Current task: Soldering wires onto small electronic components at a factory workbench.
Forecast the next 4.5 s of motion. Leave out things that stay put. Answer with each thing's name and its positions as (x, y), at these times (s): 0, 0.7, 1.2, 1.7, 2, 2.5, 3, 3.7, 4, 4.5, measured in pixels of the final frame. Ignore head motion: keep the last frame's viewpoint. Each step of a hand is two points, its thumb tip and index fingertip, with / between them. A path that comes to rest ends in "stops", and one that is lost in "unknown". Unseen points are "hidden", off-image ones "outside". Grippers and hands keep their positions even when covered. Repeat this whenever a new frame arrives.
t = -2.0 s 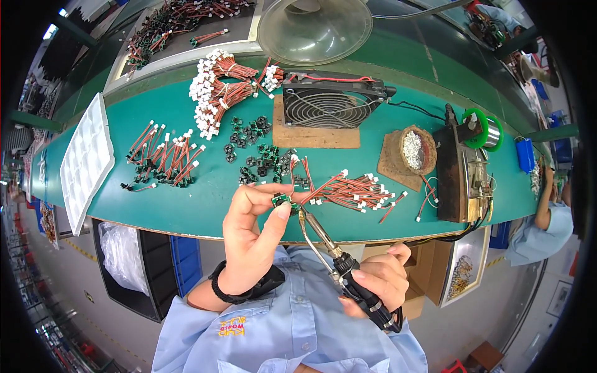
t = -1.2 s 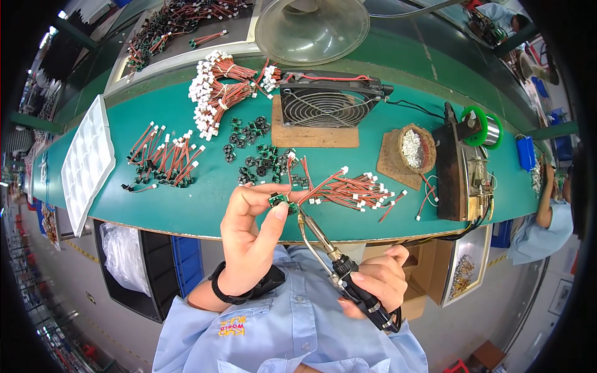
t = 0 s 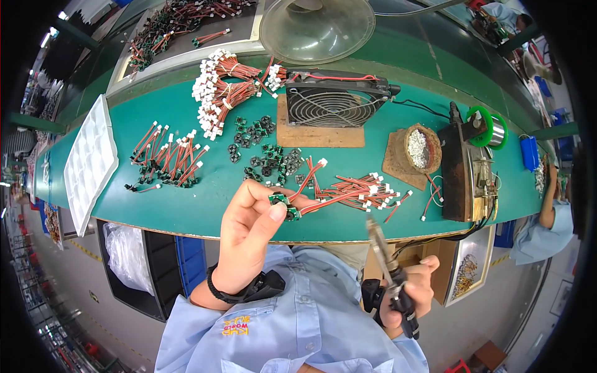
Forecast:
black soldering iron with solder feed tube: (396, 280) (359, 281) (377, 286) (423, 232) (421, 226) (418, 232) (378, 206) (382, 208) (406, 218) (409, 226)
small green circuit boards with red leads: (285, 205) (297, 213) (292, 211) (275, 206) (215, 188) (178, 181) (190, 182) (190, 182) hidden hidden
pile of small green and black circuit boards: (251, 132) (251, 132) (251, 132) (251, 132) (251, 132) (251, 132) (251, 132) (251, 132) (257, 131) (265, 130)
left hand: (278, 206)/(275, 208) (292, 217)/(286, 211) (290, 215)/(283, 208) (268, 207)/(270, 202) (214, 193)/(212, 190) (175, 185)/(166, 182) (316, 219)/(320, 206) (297, 204)/(298, 199) (267, 148)/(264, 141) (258, 131)/(258, 115)
right hand: (388, 318)/(410, 280) (348, 315)/(365, 287) (370, 324)/(389, 290) (413, 229)/(434, 220) (409, 227)/(426, 214) (409, 234)/(427, 221) (354, 220)/(364, 218) (356, 222)/(368, 221) (379, 228)/(392, 231) (385, 234)/(397, 238)

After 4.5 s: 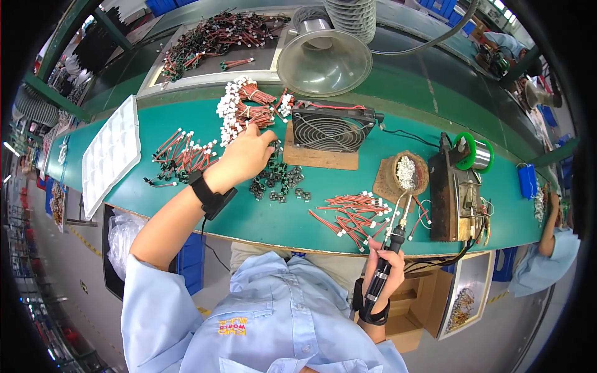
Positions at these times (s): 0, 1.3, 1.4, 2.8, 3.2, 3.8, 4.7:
black soldering iron with solder feed tube: (395, 242) (368, 215) (370, 215) (365, 210) (363, 236) (363, 217) (368, 215)
pile of small green and black circuit boards: (274, 149) (286, 197) stops
left hand: (268, 150)/(270, 137) (229, 198)/(227, 183) (235, 204)/(234, 189) (291, 237)/(298, 229) (313, 232)/(319, 214) (304, 236)/(310, 221) (312, 243)/(316, 238)
right hand: (372, 249)/(382, 252) (340, 229)/(349, 228) (340, 229)/(352, 229) (332, 244)/(354, 231) (330, 248)/(354, 232) (339, 238)/(359, 226) (329, 243)/(356, 236)

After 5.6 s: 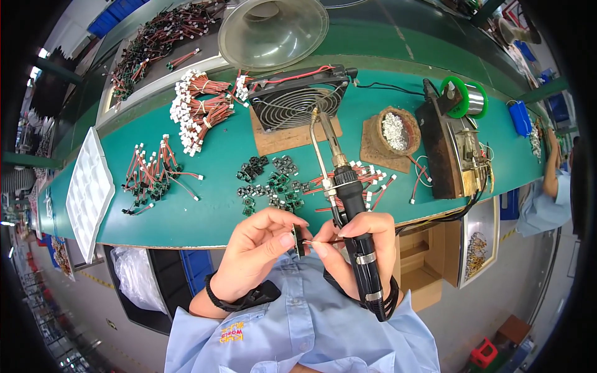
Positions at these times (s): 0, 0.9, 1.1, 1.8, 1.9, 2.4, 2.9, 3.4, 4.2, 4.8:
black soldering iron with solder feed tube: (349, 189) (337, 193) (337, 192) (333, 192) (332, 193) (377, 187) (341, 266) stops
pair of small green circuit boards: (298, 241) (298, 243) (298, 244) (299, 248) (299, 250) (296, 236) (273, 211) stops
red wire lead with white connector: (323, 242) (314, 246) (315, 246) (317, 247) (318, 248) (330, 220) (296, 192) stops
right hand: (317, 242)/(348, 226) (310, 248)/(334, 233) (310, 247)/(335, 234) (311, 248)/(337, 233) (312, 251)/(334, 233) (331, 235)/(357, 212) (335, 290)/(339, 277) (336, 290)/(339, 275) (337, 288)/(340, 274) (335, 296)/(348, 273)

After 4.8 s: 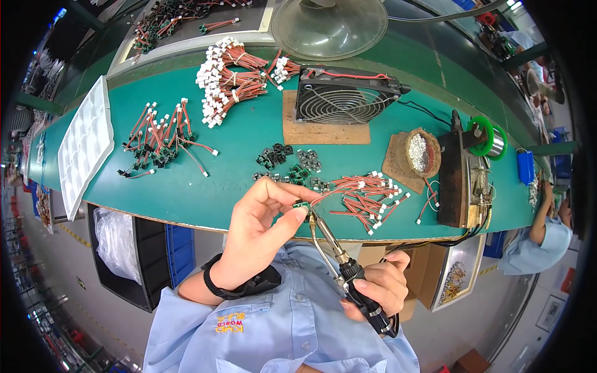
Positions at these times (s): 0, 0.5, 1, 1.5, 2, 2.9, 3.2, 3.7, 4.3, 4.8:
black soldering iron with solder feed tube: (353, 274) (408, 233) (341, 206) (411, 194) (365, 214) (384, 193) (371, 195) (364, 195) stops
pair of small green circuit boards: (302, 208) (277, 200) (269, 206) (292, 200) (299, 207) (314, 220) (311, 228) stops
red wire lead with white connector: (331, 193) (317, 184) (297, 182) (316, 171) (324, 186) (341, 218) (331, 221) (329, 226) (326, 230) (324, 233)
red wire lead with white connector: hidden hidden hidden (367, 215) (359, 223) (339, 239) (341, 249) (338, 253) stops
left hand: (304, 210)/(292, 205) (280, 206)/(271, 201) (263, 208)/(256, 201) (290, 205)/(284, 186) (319, 244)/(322, 238) (307, 221)/(316, 201) (303, 217)/(316, 205) (300, 223)/(321, 214) (299, 226)/(319, 214) (299, 229)/(314, 214)
right hand: (337, 301)/(356, 281) (384, 240)/(399, 231) (340, 229)/(335, 219) (370, 212)/(400, 210) (337, 238)/(357, 234) (336, 244)/(376, 225) (325, 247)/(364, 229) (319, 251)/(360, 234) (318, 255)/(357, 238) (320, 257)/(356, 240)

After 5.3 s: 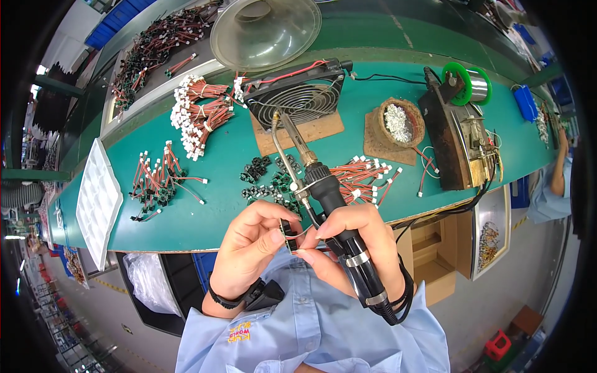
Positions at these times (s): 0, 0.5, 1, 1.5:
black soldering iron with solder feed tube: (323, 186) (335, 183) (406, 187) (409, 193)
pair of small green circuit boards: (288, 235) (291, 237) (254, 214) (265, 211)
red wire lead with white connector: (301, 233) (307, 229) (286, 208) (292, 200)
red wire lead with white connector: (314, 248) (321, 243) (296, 204) (303, 195)
left hand: (276, 234)/(289, 214) (283, 237)/(289, 227) (250, 214)/(252, 213) (258, 208)/(257, 211)
right hand: (305, 252)/(322, 229) (307, 253)/(329, 222) (380, 223)/(410, 190) (390, 218)/(414, 193)

